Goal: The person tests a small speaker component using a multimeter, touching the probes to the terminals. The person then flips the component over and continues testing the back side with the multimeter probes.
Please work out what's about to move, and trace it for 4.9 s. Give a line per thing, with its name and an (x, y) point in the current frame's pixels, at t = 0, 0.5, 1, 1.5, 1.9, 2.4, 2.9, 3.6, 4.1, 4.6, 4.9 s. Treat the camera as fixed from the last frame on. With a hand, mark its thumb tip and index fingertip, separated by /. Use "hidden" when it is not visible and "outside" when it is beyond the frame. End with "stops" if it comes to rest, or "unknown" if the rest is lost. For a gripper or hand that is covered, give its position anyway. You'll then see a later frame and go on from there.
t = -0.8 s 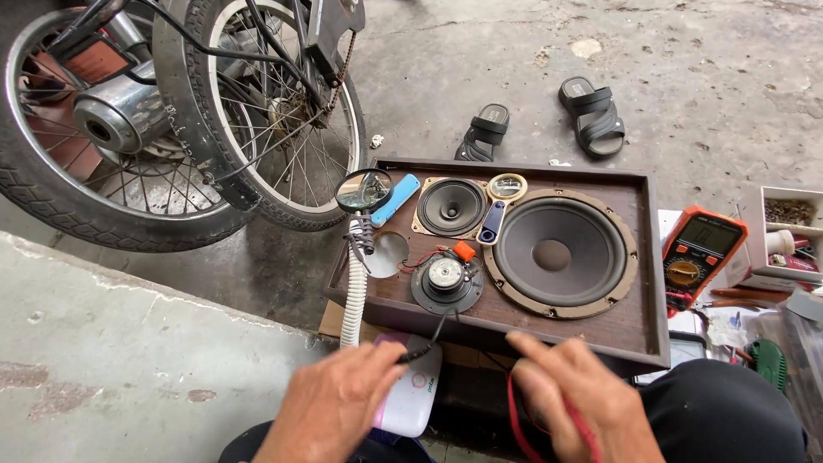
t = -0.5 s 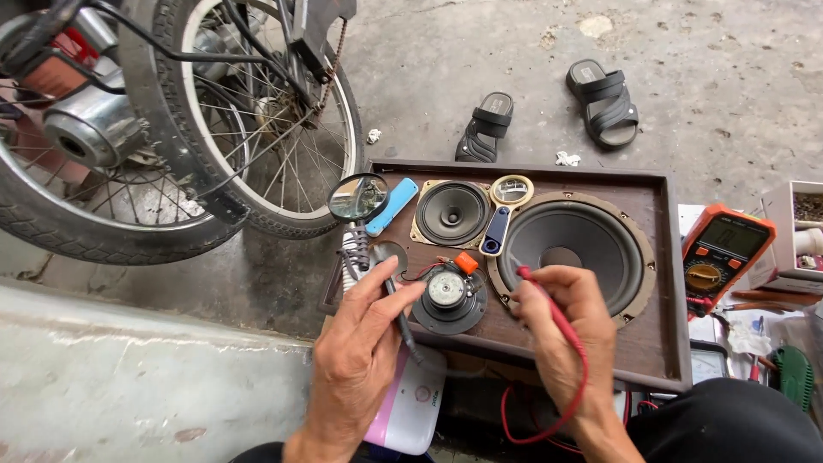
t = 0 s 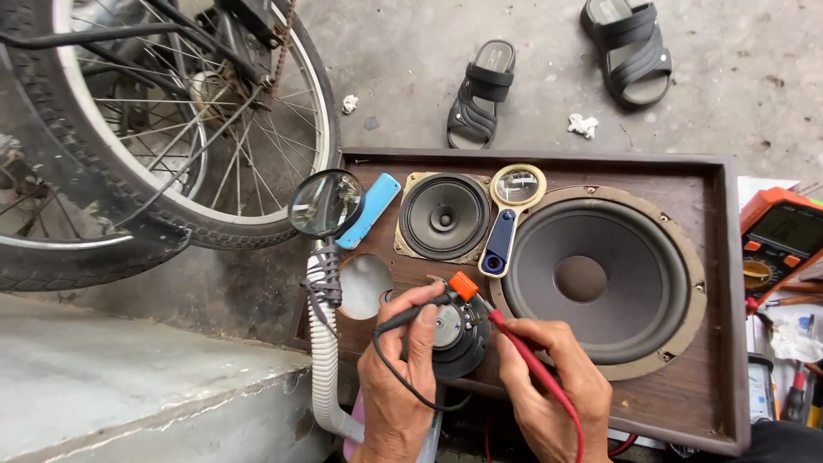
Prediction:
black multimeter probe: (419, 310) (436, 307) (438, 311) (432, 315) (432, 318) (433, 317) (433, 317) (429, 318) (429, 319) (433, 319) (439, 316)
red multimeter probe: (519, 347) (527, 359) (527, 366) (523, 365) stops
left hand: (425, 314)/(433, 294) (450, 308)/(451, 295) (453, 315)/(451, 301) (451, 318)/(448, 308) (448, 318)/(448, 311) (450, 318)/(449, 312) (451, 319)/(449, 313) (446, 321)/(447, 312) (447, 322)/(446, 311) (451, 321)/(450, 309) (457, 317)/(457, 306)
right hand: (501, 339)/(505, 332) (514, 339)/(512, 350) (510, 345)/(512, 356) (508, 348)/(509, 359) (499, 350)/(502, 358) (502, 353)/(504, 363) (500, 355)/(502, 366) (498, 355)/(502, 368) (499, 354)/(504, 367) stops

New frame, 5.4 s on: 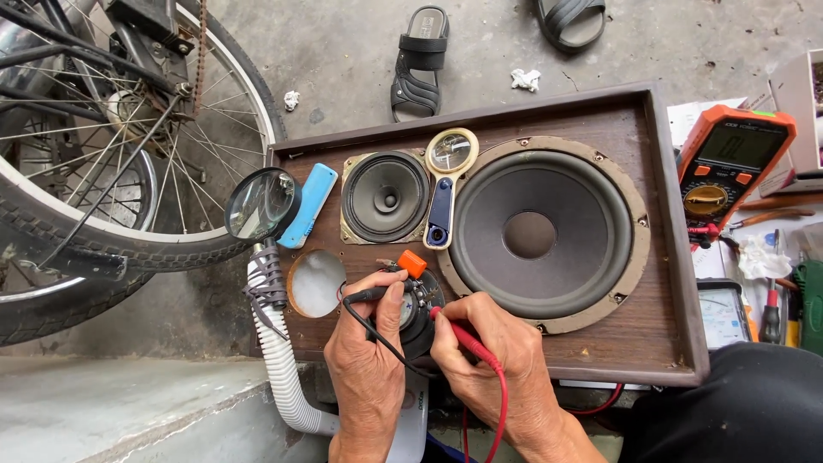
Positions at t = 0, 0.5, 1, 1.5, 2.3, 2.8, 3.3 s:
black multimeter probe: (374, 295) (374, 295) (366, 291) (354, 302) (345, 311) outside (463, 432)
red multimeter probe: (462, 336) (468, 340) (468, 341) (460, 342) (444, 336) (500, 416) (495, 417)
left hand: (395, 292)/(397, 280) (395, 286)/(401, 279) (397, 277)/(396, 276) (377, 302)/(379, 288) (353, 314)/(362, 300) (436, 457)/(432, 434) (484, 453)/(488, 433)
right hand: (443, 314)/(448, 327) (447, 319)/(450, 322) (456, 321)/(460, 329) (438, 331)/(446, 344) (423, 335)/(422, 331) (487, 433)/(470, 418) (499, 455)/(491, 419)

